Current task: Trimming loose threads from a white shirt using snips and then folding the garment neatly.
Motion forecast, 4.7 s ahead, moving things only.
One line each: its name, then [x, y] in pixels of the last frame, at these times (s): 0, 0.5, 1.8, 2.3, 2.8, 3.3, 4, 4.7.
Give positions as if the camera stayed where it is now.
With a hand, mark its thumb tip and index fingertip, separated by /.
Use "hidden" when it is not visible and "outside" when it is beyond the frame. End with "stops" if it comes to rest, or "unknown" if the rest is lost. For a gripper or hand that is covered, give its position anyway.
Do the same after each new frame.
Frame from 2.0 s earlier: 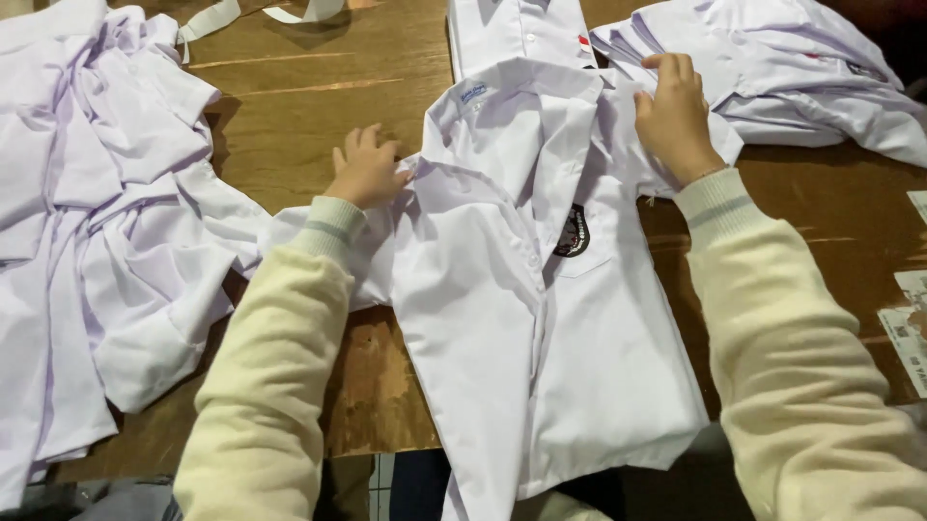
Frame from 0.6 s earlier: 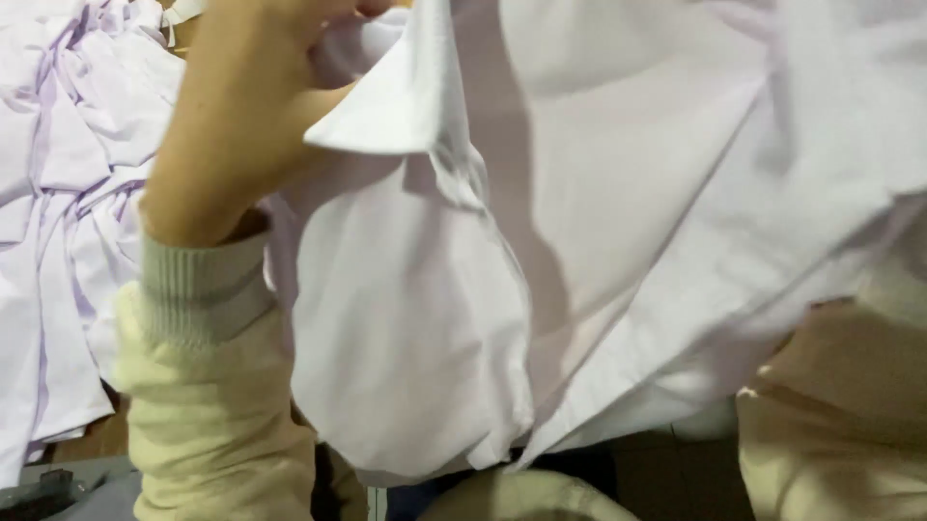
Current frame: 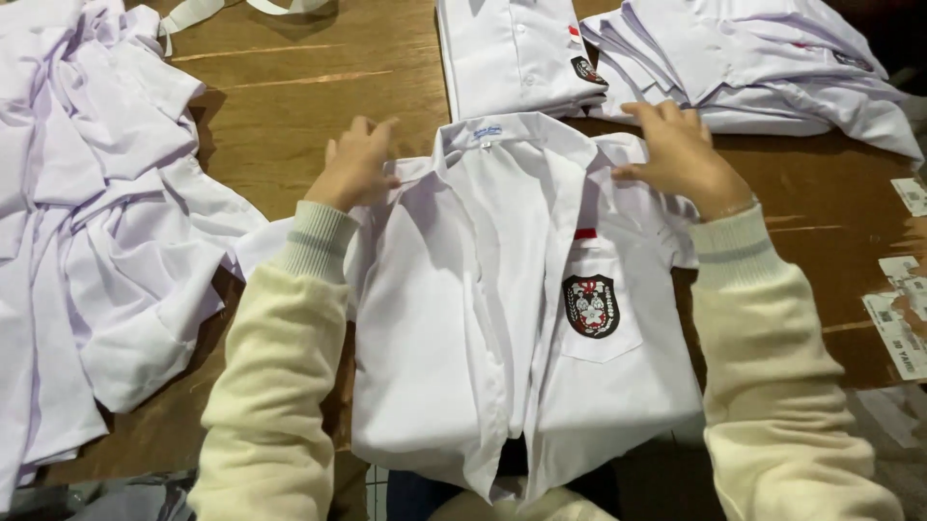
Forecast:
left hand: [402, 186]/[399, 127] [487, 210]/[485, 181] [495, 132]/[490, 119] [526, 127]/[562, 112] [524, 122]/[547, 118] [527, 127]/[546, 124] [540, 130]/[545, 125] [538, 129]/[546, 126]
right hand: [615, 178]/[621, 117] [537, 199]/[546, 176] [612, 135]/[637, 137] [727, 182]/[720, 159] [762, 159]/[760, 175] [754, 154]/[761, 165] [574, 153]/[577, 142] [561, 145]/[554, 138]

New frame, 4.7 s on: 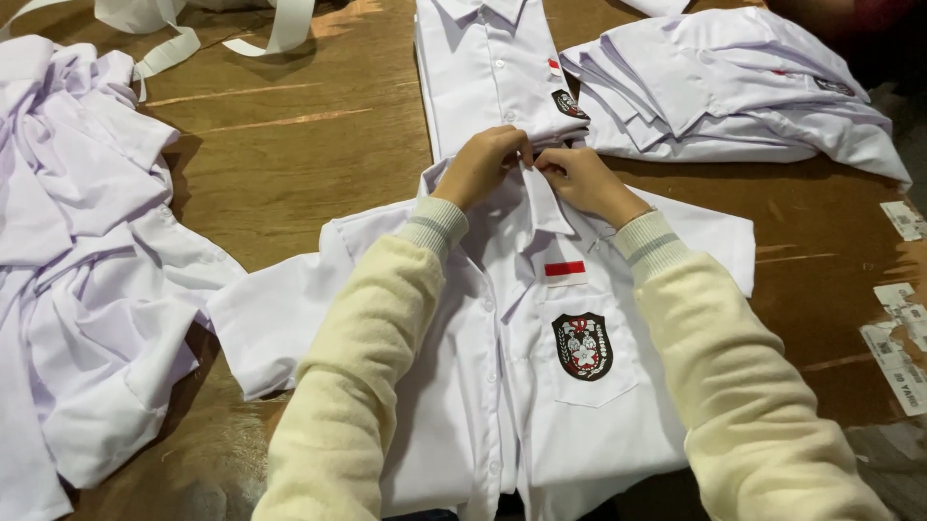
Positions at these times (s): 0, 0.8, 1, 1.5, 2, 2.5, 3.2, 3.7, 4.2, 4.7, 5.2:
left hand: [516, 164]/[523, 161] [432, 162]/[430, 167] [414, 201]/[418, 192] [421, 202]/[420, 185] [432, 203]/[418, 194] [438, 201]/[433, 187] [440, 197]/[434, 178] [454, 228]/[458, 213] [478, 224]/[468, 228] [482, 228]/[478, 224] [478, 228]/[473, 221]
right hand: [541, 177]/[533, 171] [518, 155]/[525, 163] [514, 155]/[528, 162] [518, 151]/[531, 155] [521, 158]/[533, 164] [524, 159]/[533, 168] [518, 164]/[536, 168] [514, 211]/[538, 222] [492, 230]/[517, 216] [501, 237]/[498, 228] [500, 232]/[494, 229]

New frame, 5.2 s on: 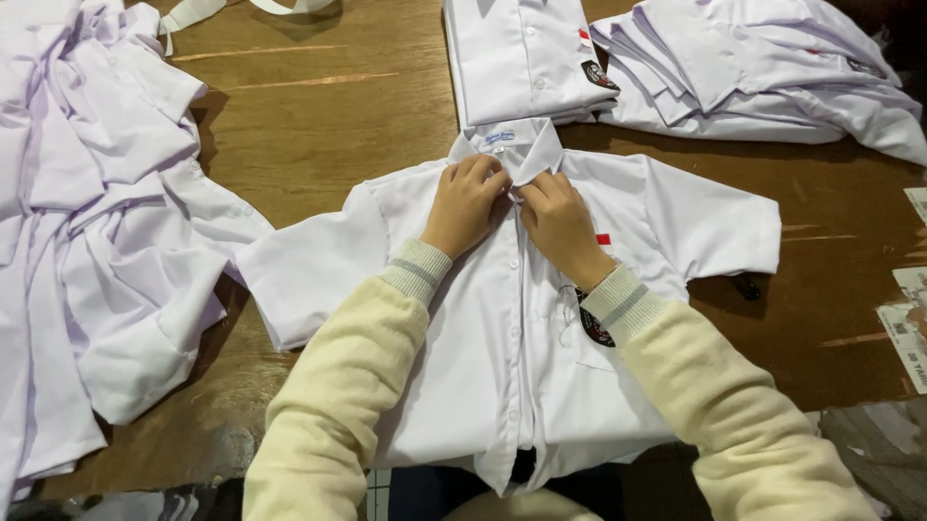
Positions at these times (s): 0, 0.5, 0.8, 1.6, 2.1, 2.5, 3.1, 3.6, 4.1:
right hand: [528, 201]/[523, 198] [521, 197]/[516, 192] [516, 195]/[517, 191] [519, 190]/[523, 186] [509, 203]/[512, 192] [513, 202]/[513, 193] [515, 191]/[515, 188] [510, 196]/[507, 191] [509, 207]/[508, 193]

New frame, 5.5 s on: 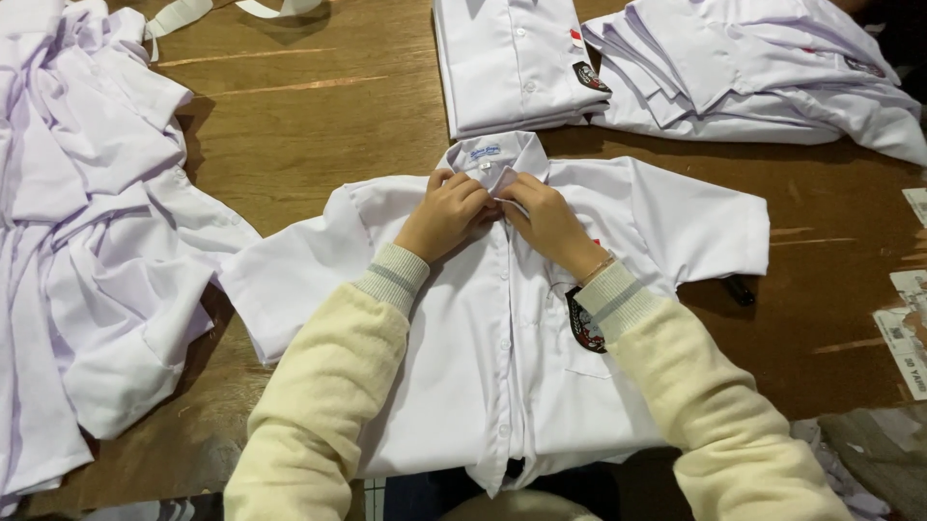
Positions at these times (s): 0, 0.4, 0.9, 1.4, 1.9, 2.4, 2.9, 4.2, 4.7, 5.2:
left hand: [497, 211]/[487, 205] [499, 210]/[487, 204] [499, 204]/[489, 190] [511, 200]/[496, 193] [501, 197]/[500, 192] [497, 192]/[493, 189] [500, 195]/[495, 190] [484, 210]/[489, 194] [486, 202]/[480, 196] [494, 203]/[491, 187]
right hand: [502, 203]/[502, 202] [504, 204]/[506, 198] [507, 196]/[507, 190] [523, 198]/[502, 183] [522, 174]/[507, 157] [503, 174]/[506, 175] [504, 178]/[509, 179] [516, 190]/[515, 184] [527, 198]/[521, 197] [500, 208]/[504, 201]

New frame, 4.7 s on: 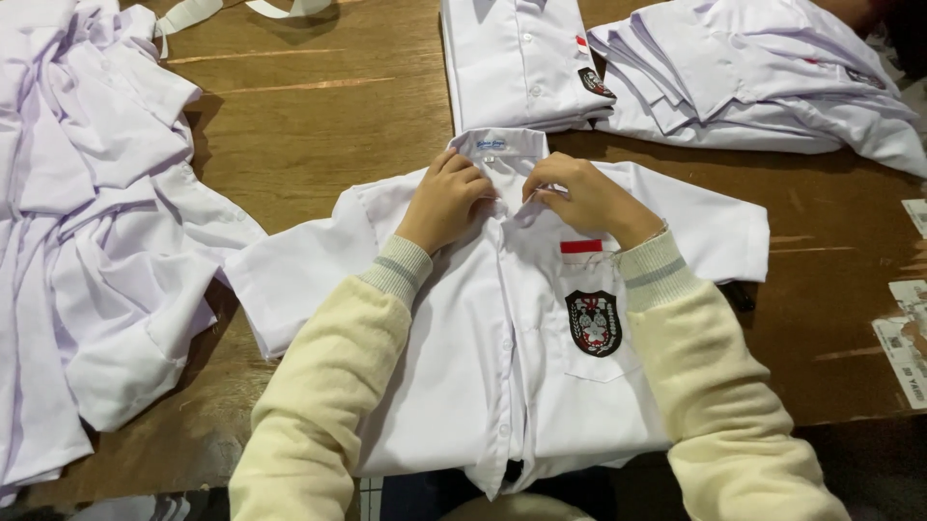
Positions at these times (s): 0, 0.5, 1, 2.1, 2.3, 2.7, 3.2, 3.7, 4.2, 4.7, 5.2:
left hand: [494, 203]/[488, 197] [502, 204]/[499, 188] [501, 196]/[490, 173] [497, 195]/[501, 180] [494, 202]/[499, 181] [502, 201]/[501, 186] [500, 196]/[503, 182] [502, 198]/[506, 183] [509, 199]/[505, 180] [505, 200]/[483, 180] [502, 202]/[478, 174]
right hand: [535, 200]/[530, 198] [508, 209]/[512, 202] [509, 214]/[513, 205] [505, 197]/[508, 191] [507, 200]/[507, 192] [504, 198]/[509, 190] [505, 193]/[508, 187] stops

